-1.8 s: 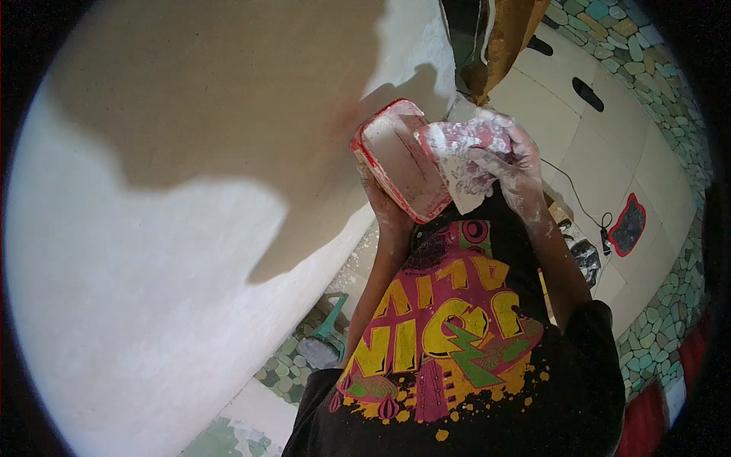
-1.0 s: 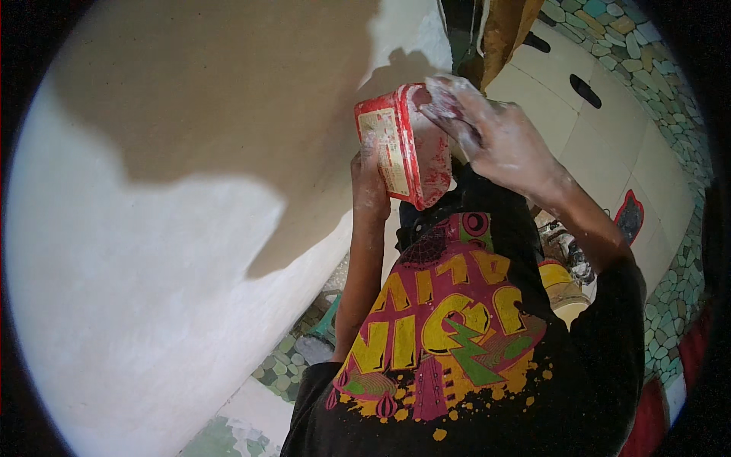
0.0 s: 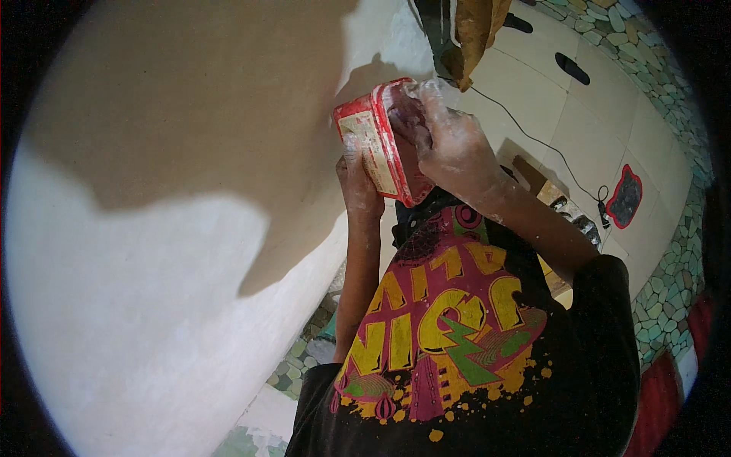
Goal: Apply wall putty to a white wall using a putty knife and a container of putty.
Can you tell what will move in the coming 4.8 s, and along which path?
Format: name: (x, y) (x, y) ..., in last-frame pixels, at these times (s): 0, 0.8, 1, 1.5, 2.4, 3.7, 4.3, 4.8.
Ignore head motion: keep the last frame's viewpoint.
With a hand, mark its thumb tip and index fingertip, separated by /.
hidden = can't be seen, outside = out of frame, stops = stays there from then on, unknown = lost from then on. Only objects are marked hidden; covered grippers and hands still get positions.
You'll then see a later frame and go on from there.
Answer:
red rectangular putty container: (387, 142) (386, 142) (390, 145) (382, 138) (381, 135) (390, 172) (395, 194) (395, 192)
wide pink putty scraper: (409, 114) (417, 121) (417, 123) (402, 123) (395, 135) (473, 129) (452, 90) (428, 54)
left hand: (348, 140)/(369, 132) (343, 136)/(367, 129) (349, 138)/(375, 130) (325, 140)/(351, 118) (329, 142)/(353, 117) (338, 174)/(360, 150) (353, 191)/(373, 176) (356, 195)/(377, 179)
right hand: (424, 139)/(423, 85) (426, 157)/(406, 109) (425, 157)/(398, 114) (425, 144)/(414, 101) (426, 154)/(400, 125) (496, 133)/(487, 117) (469, 102)/(461, 87) (433, 64)/(426, 56)

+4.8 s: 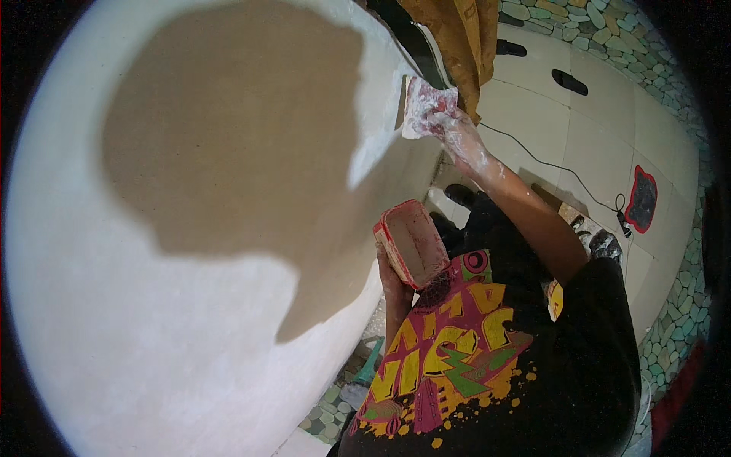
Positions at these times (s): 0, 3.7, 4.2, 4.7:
wide pink putty scraper: (426, 107) (414, 54) (400, 55) (410, 63)
right hand: (432, 117)/(425, 109) (417, 66)/(413, 62) (420, 83)/(413, 62) (426, 93)/(419, 75)

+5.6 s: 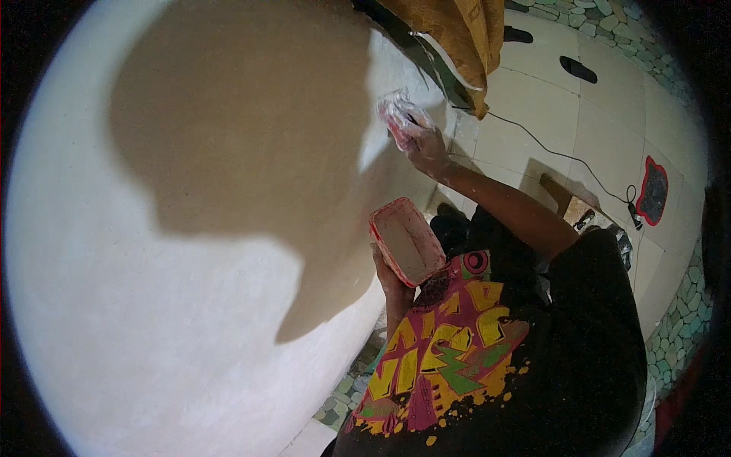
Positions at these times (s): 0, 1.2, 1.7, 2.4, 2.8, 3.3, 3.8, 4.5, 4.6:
wide pink putty scraper: (395, 118) (398, 73) (406, 106) (422, 104) (398, 125) (392, 121) (408, 92) (374, 95) (373, 123)
left hand: (374, 246)/(393, 228) (367, 246)/(385, 228) (366, 247)/(383, 229) (369, 251)/(387, 233) (371, 257)/(388, 238) (371, 265)/(385, 244) (370, 256)/(386, 236) (366, 251)/(382, 229) (366, 253)/(381, 231)
right hand: (404, 131)/(393, 115) (418, 92)/(404, 71) (426, 132)/(415, 111) (435, 125)/(428, 102) (412, 133)/(402, 120) (402, 136)/(392, 122) (423, 113)/(411, 91) (396, 116)/(384, 92) (385, 137)/(374, 118)

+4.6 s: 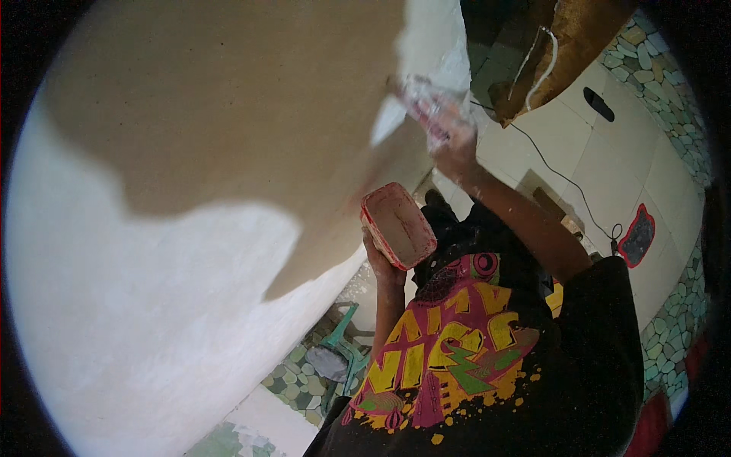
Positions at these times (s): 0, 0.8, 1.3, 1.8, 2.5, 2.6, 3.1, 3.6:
wide pink putty scraper: (415, 101) (432, 110) (431, 85) (417, 112) (443, 80) (430, 98) (408, 105) (482, 109)
right hand: (422, 118)/(417, 96) (435, 134)/(419, 117) (438, 107)/(429, 78) (430, 139)/(421, 123) (456, 102)/(447, 82) (435, 113)/(430, 93) (421, 130)/(408, 113) (486, 124)/(478, 107)

